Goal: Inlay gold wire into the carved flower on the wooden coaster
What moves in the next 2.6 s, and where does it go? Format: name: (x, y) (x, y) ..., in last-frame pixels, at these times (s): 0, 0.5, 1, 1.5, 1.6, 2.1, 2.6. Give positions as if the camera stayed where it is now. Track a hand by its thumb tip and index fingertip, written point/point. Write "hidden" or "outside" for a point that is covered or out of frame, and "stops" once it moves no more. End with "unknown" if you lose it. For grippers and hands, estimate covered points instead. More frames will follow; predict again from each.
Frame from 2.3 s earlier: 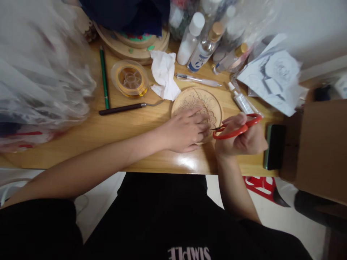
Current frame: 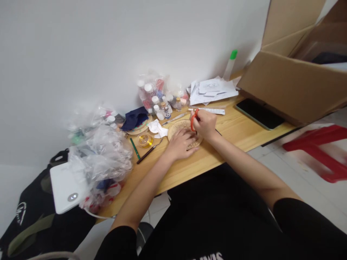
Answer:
red-handled scissors: (194, 121) (209, 108) (205, 111) (209, 110) (210, 113) (211, 114) (235, 117)
round wooden coaster with carved flower: (183, 135) (183, 135) (183, 135) (183, 135) (183, 135) (183, 135) (193, 138)
left hand: (198, 148)/(199, 139) (197, 147)/(198, 138) (197, 145)/(198, 137) (197, 145)/(197, 139) (197, 145)/(198, 139) (197, 146)/(198, 137) (213, 145)/(209, 136)
right hand: (192, 112)/(198, 121) (207, 96)/(206, 107) (208, 118)/(199, 109) (204, 102)/(210, 107) (206, 99)/(211, 109) (202, 105)/(209, 114) (220, 113)/(229, 120)

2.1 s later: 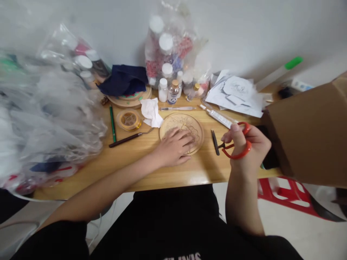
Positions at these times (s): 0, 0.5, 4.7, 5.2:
red-handled scissors: (235, 142) (264, 166) (227, 144) (223, 141)
round wooden coaster with carved flower: (182, 134) (190, 145) (189, 148) (189, 148)
left hand: (190, 156)/(195, 145) (207, 163)/(207, 150) (205, 170)/(208, 149) (205, 170)/(208, 149)
right hand: (232, 124)/(231, 137) (251, 151)/(252, 162) (238, 138)/(223, 152) (232, 138)/(218, 148)

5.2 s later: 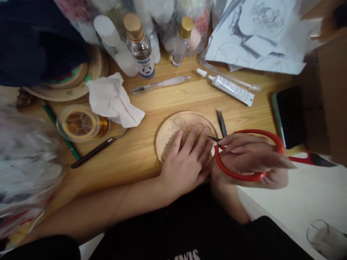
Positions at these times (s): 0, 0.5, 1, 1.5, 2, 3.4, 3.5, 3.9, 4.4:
red-handled scissors: (247, 152) (237, 152) (235, 150) (237, 144) (238, 151) (274, 156) (271, 155) (262, 153) (250, 161)
right hand: (278, 159)/(234, 156) (287, 134)/(228, 149) (281, 109)/(229, 141) (285, 102)/(233, 138) (248, 132)/(239, 142) (248, 156)/(259, 150) (250, 156)/(259, 151) (253, 154)/(266, 150) (251, 166)/(252, 153)

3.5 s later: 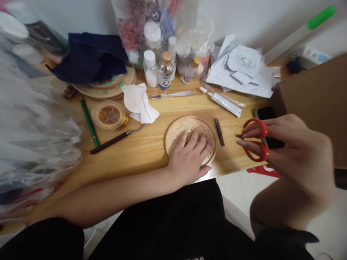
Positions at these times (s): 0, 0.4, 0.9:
red-handled scissors: (254, 139) (248, 137) (241, 143)

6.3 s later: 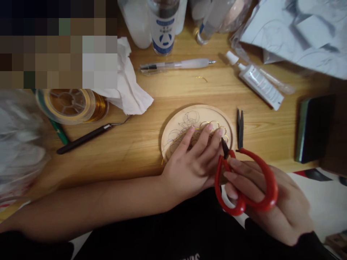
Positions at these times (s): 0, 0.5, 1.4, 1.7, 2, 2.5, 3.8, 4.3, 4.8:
red-handled scissors: hidden (282, 167) (273, 193) (275, 185) (252, 175) (272, 168) (282, 167) (285, 169) (285, 170)
left hand: (221, 169)/(223, 144) (219, 173)/(224, 143) (216, 174)/(225, 143) (215, 174)/(224, 142) (212, 171)/(219, 142) (217, 176)/(224, 144) (219, 173)/(225, 143) stops

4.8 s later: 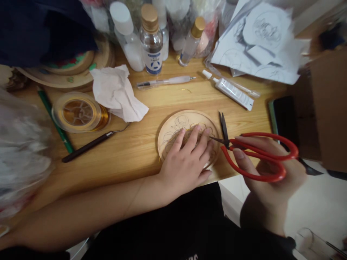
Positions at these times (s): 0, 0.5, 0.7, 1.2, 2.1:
red-handled scissors: (256, 153) (256, 153) (256, 153) (253, 154) (248, 161)
right hand: (231, 152)/(237, 141) (232, 151)/(238, 140) (231, 151)/(236, 140) (227, 150)/(229, 142) (227, 154)/(226, 150)

